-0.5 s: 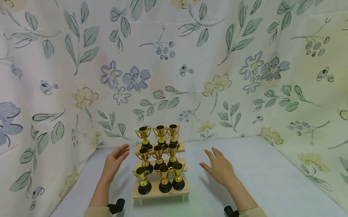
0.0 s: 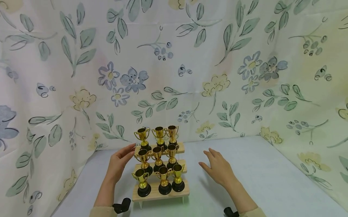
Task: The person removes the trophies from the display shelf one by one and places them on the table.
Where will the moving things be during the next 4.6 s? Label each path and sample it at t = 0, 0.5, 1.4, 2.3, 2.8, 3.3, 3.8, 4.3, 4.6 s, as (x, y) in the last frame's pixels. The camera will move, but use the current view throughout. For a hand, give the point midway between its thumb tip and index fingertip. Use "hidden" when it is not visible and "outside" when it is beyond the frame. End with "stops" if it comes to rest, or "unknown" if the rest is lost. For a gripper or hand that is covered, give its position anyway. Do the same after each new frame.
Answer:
small gold trophy: (178, 178) (178, 178) (178, 178) (178, 178) (177, 178) (178, 178) (183, 177) (196, 166) (200, 157)
right hand: (202, 159) (200, 160) (194, 156) (176, 166) (174, 169) (174, 169) (181, 168) (195, 157) (199, 150)

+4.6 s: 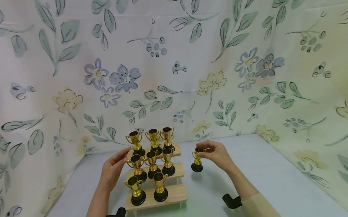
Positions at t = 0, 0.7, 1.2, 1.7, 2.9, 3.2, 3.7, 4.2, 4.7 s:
small gold trophy: (197, 160) (191, 155) (191, 154) (192, 156) stops
right hand: (196, 152) (190, 145) (190, 145) (189, 148) (191, 144) (186, 151) (167, 173) (160, 177) (158, 179)

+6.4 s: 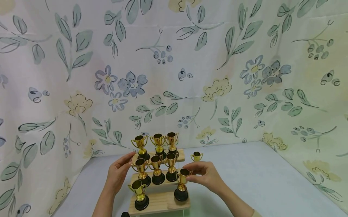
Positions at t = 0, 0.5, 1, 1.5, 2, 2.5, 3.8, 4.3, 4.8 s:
small copper-gold trophy: (182, 184) (191, 180) (201, 172) (207, 168) (209, 165) stops
right hand: (185, 174) (194, 171) (205, 164) (210, 161) (210, 157) stops

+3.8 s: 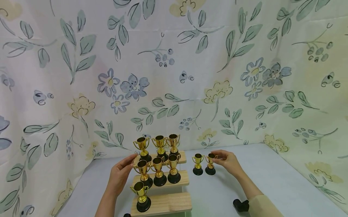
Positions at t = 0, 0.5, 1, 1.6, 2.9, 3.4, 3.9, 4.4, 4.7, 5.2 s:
right hand: (212, 158) (212, 158) (213, 158) (218, 149) (195, 160) (184, 172) (163, 187) (152, 188) (148, 189) (144, 188)

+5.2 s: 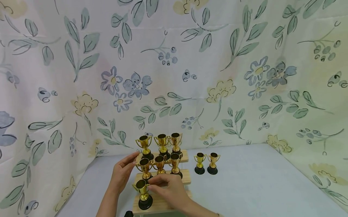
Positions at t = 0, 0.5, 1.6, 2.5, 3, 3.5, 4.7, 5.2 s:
small gold trophy: (144, 194) (144, 194) (155, 195) (176, 189) (187, 188) (203, 178) (223, 165) (226, 164)
right hand: (146, 187) (146, 187) (159, 186) (182, 179) (193, 178) (210, 170) (230, 158) (232, 156)

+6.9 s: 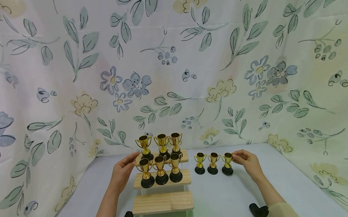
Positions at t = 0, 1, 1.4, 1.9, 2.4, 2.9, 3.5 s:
right hand: (233, 156) (234, 158) (234, 158) (235, 155) (239, 150) (240, 143) (222, 143)

